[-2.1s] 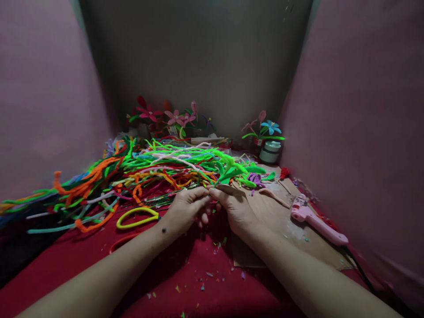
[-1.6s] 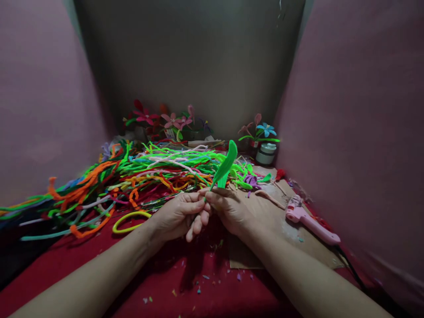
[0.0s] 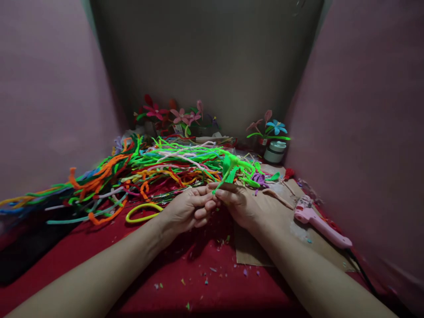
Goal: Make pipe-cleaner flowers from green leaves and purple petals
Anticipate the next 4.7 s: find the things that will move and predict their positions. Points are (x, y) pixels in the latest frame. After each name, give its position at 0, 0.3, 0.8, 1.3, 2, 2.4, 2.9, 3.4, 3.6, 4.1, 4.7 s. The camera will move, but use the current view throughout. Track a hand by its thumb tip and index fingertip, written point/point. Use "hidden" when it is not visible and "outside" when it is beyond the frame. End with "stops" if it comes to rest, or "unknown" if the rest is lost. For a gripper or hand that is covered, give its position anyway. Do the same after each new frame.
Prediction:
left hand: (216, 197)/(221, 192) (216, 196)/(220, 202) (213, 196)/(216, 204) (216, 193)/(219, 196) (214, 197)/(216, 202) (217, 194)/(216, 201) (214, 195)/(214, 195) (216, 198)/(219, 200) (215, 198)/(217, 202) (215, 197)/(217, 198) (217, 196)/(219, 203)
right hand: (218, 193)/(210, 186) (218, 192)/(214, 190) (212, 191)/(217, 202) (217, 190)/(215, 196) (218, 189)/(215, 191) (215, 187)/(213, 201) (217, 189)/(212, 193) (218, 189)/(215, 193) (217, 191)/(213, 194) (217, 190)/(212, 190) (217, 188)/(207, 191)

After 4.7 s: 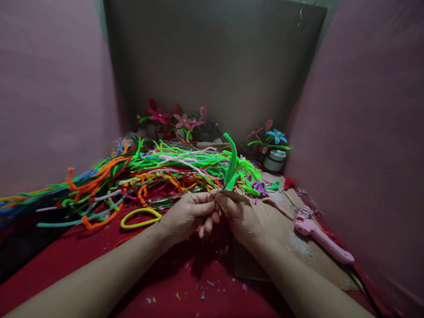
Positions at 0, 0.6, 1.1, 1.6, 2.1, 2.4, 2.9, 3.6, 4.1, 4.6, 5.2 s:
left hand: (218, 204)/(220, 211) (218, 202)/(220, 212) (214, 206)/(220, 207) (217, 207)/(217, 216) (218, 203)/(211, 214) (219, 206)/(217, 215) (222, 209)/(216, 215) (219, 203)/(214, 213) (219, 206)/(217, 214) (218, 208)/(217, 209) (219, 209)/(217, 219)
right hand: (219, 196)/(208, 197) (220, 196)/(214, 198) (216, 198)/(212, 202) (216, 200)/(209, 199) (220, 197)/(215, 200) (220, 200)/(212, 193) (220, 199)/(217, 196) (218, 199)/(212, 195) (221, 203)/(218, 196) (218, 198)/(218, 197) (221, 202)/(214, 196)

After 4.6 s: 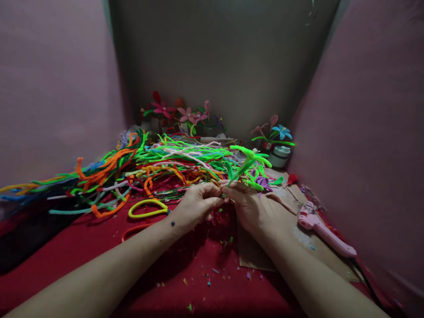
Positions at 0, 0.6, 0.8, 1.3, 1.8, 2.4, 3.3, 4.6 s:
green pipe-cleaner flower with leaf: (243, 166) (246, 165) (248, 166) (245, 164) (238, 162) (236, 162) (236, 177) (235, 180)
scissors with red and yellow handles: (160, 216) (160, 216) (160, 216) (160, 216) (160, 216) (160, 216) (160, 216) (170, 234)
yellow and white tape roll: hidden hidden hidden hidden hidden (234, 202) (241, 206) (242, 207)
left hand: (224, 200)/(223, 201) (225, 201)/(223, 210) (223, 198)/(226, 205) (224, 199)/(228, 205) (225, 202)/(221, 209) (220, 195)/(221, 202) (209, 199)/(207, 203) (181, 242)/(183, 241)
right hand: (224, 190)/(224, 189) (227, 194)/(219, 188) (230, 195)/(224, 187) (228, 195)/(225, 190) (224, 193)/(223, 188) (226, 193)/(224, 190) (231, 192)/(226, 201) (232, 194)/(229, 207)

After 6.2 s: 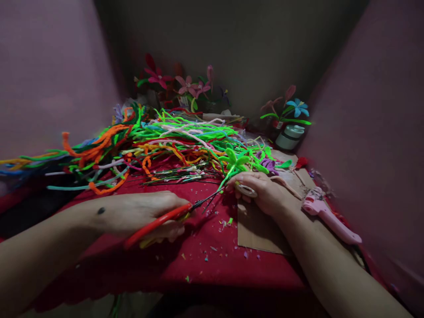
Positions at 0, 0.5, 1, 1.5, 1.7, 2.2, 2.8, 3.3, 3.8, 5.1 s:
green pipe-cleaner flower with leaf: (234, 166) (216, 165) (216, 165) (216, 165) (216, 165) (215, 163) (218, 162) (207, 159) (212, 161) (189, 188)
scissors with red and yellow handles: (176, 216) (184, 235) (140, 199) stops
yellow and white tape roll: (246, 189) (240, 195) (239, 193) (237, 191) (236, 190) (250, 196) (257, 202) (262, 206) stops
right hand: (238, 182)/(229, 187) (232, 188)/(221, 193) (235, 184)/(223, 192) (230, 186)/(230, 199) (230, 192)/(224, 181) (239, 197)/(234, 183) (228, 200)/(223, 204) (210, 207)/(208, 212) (207, 200)/(209, 202) (206, 211)/(211, 208)

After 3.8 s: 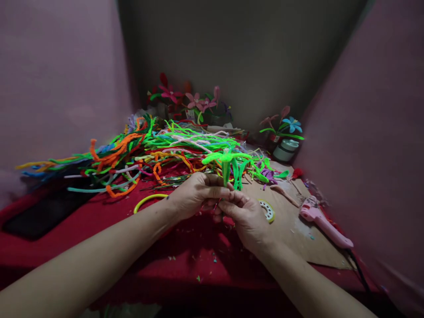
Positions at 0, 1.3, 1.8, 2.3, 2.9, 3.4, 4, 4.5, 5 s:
green pipe-cleaner flower with leaf: (226, 168) (207, 190) (196, 216) (212, 187) (220, 161) (217, 162) (225, 168) (254, 150) (254, 152)
left hand: (230, 193)/(229, 194) (222, 183)/(213, 192) (221, 178)/(210, 189) (213, 170)/(207, 176) (225, 183)/(221, 183) (221, 178)/(219, 171) (218, 190)/(231, 183) (219, 185)/(225, 174) (224, 192)/(224, 198)
right hand: (220, 202)/(221, 204) (219, 212)/(222, 210) (215, 226)/(217, 228) (217, 212)/(218, 213) (217, 188)/(218, 189) (220, 187)/(220, 191) (221, 189)/(224, 193) (247, 170)/(250, 172) (248, 171)/(249, 172)

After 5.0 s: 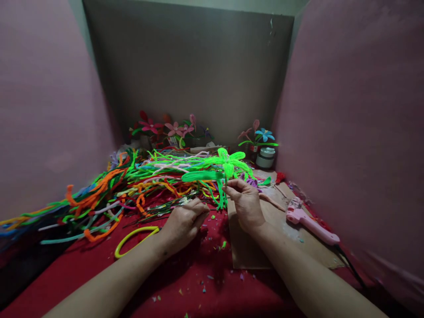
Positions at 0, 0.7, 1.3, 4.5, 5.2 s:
green pipe-cleaner flower with leaf: (225, 170) (241, 160) (273, 148) (271, 157) (266, 154)
left hand: (207, 213)/(209, 218) (206, 218)/(207, 223) (206, 219)/(204, 224) (232, 249)/(231, 255) (225, 233)/(222, 240)
right hand: (225, 187)/(227, 188) (233, 178)/(238, 182) (262, 165)/(267, 167) (266, 175)/(263, 173) (267, 168)/(267, 170)

